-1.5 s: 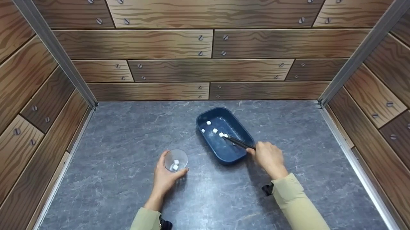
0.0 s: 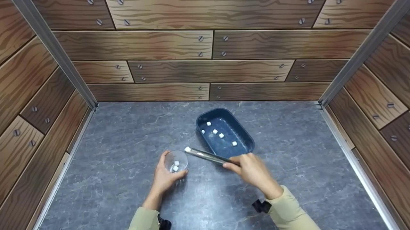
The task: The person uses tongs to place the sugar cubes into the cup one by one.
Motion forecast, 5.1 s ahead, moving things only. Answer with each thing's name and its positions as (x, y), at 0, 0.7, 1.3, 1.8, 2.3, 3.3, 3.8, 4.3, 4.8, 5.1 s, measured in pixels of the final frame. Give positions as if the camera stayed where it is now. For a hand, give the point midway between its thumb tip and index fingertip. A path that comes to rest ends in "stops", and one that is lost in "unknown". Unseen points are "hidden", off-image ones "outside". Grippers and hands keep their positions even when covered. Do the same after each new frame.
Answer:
metal tongs: (211, 157) (216, 159) (233, 146) (239, 142) (239, 141) (238, 142) (239, 142) (239, 141) (234, 141) (229, 143)
white sugar cube: (221, 135) (221, 135) (221, 135) (221, 135) (221, 135) (221, 136) (221, 136) (221, 134) (216, 132) (208, 132)
right hand: (231, 169) (233, 170) (249, 156) (254, 150) (254, 150) (253, 151) (254, 152) (253, 152) (251, 153) (246, 155)

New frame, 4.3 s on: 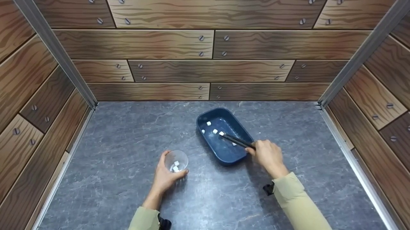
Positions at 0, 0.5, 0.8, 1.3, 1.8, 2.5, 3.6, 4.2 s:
metal tongs: (239, 141) (234, 141) (230, 142) (214, 153) (212, 153) (236, 146) (249, 146) (251, 145)
white sugar cube: (222, 134) (216, 132) (209, 132) (190, 144) (182, 167) stops
right hand: (253, 152) (251, 152) (247, 155) (235, 165) (232, 164) (253, 159) (264, 156) (267, 156)

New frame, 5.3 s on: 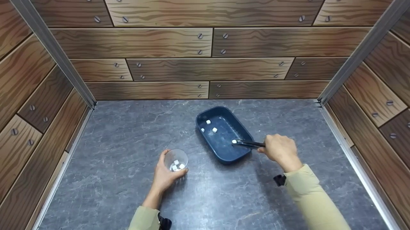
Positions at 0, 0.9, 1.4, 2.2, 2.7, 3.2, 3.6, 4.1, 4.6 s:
metal tongs: (250, 144) (249, 143) (248, 144) (233, 147) (215, 154) (209, 156) (217, 149) (232, 142) (236, 141)
white sugar cube: (234, 142) (231, 138) (229, 137) (211, 139) (190, 149) (181, 162) stops
right hand: (267, 152) (265, 154) (264, 156) (251, 158) (234, 165) (229, 168) (236, 161) (248, 153) (252, 151)

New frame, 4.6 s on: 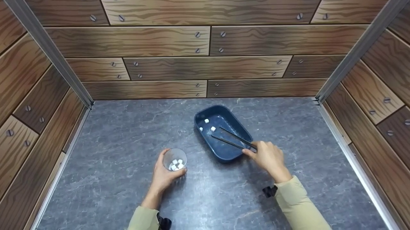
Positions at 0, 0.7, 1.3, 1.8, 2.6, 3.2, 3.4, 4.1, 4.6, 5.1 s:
metal tongs: (234, 140) (232, 137) (230, 135) (229, 135) (229, 136) (230, 135) (229, 134) (223, 139) (211, 148) (206, 155)
white sugar cube: (213, 128) (213, 128) (213, 128) (213, 128) (213, 129) (213, 126) (212, 124) (203, 127) (189, 138) (183, 146)
right hand: (250, 150) (248, 145) (245, 144) (244, 145) (244, 146) (243, 144) (243, 142) (241, 149) (231, 162) (228, 168)

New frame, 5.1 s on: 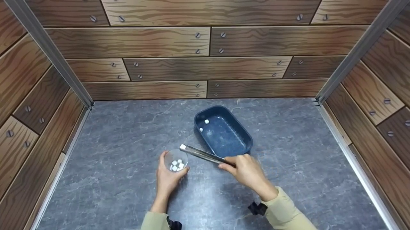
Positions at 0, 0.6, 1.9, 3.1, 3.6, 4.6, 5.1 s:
metal tongs: (206, 156) (207, 151) (226, 137) (222, 136) stops
right hand: (228, 169) (229, 166) (244, 149) (239, 146) stops

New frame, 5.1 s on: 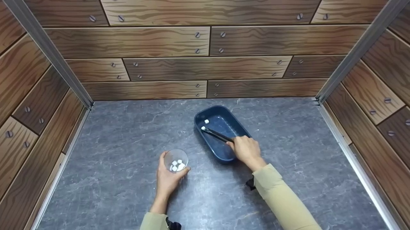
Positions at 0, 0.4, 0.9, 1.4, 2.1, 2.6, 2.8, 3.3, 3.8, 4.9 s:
metal tongs: (219, 135) (223, 136) (224, 134) (219, 137) (206, 157) (206, 159) (210, 154) (223, 141) (226, 135) (222, 131)
white sugar cube: (203, 128) (206, 127) (207, 124) (200, 126) (183, 148) (180, 161) hidden hidden hidden hidden
right hand: (236, 146) (239, 147) (240, 145) (238, 149) (232, 171) (228, 171) (232, 167) (241, 152) (242, 145) (238, 140)

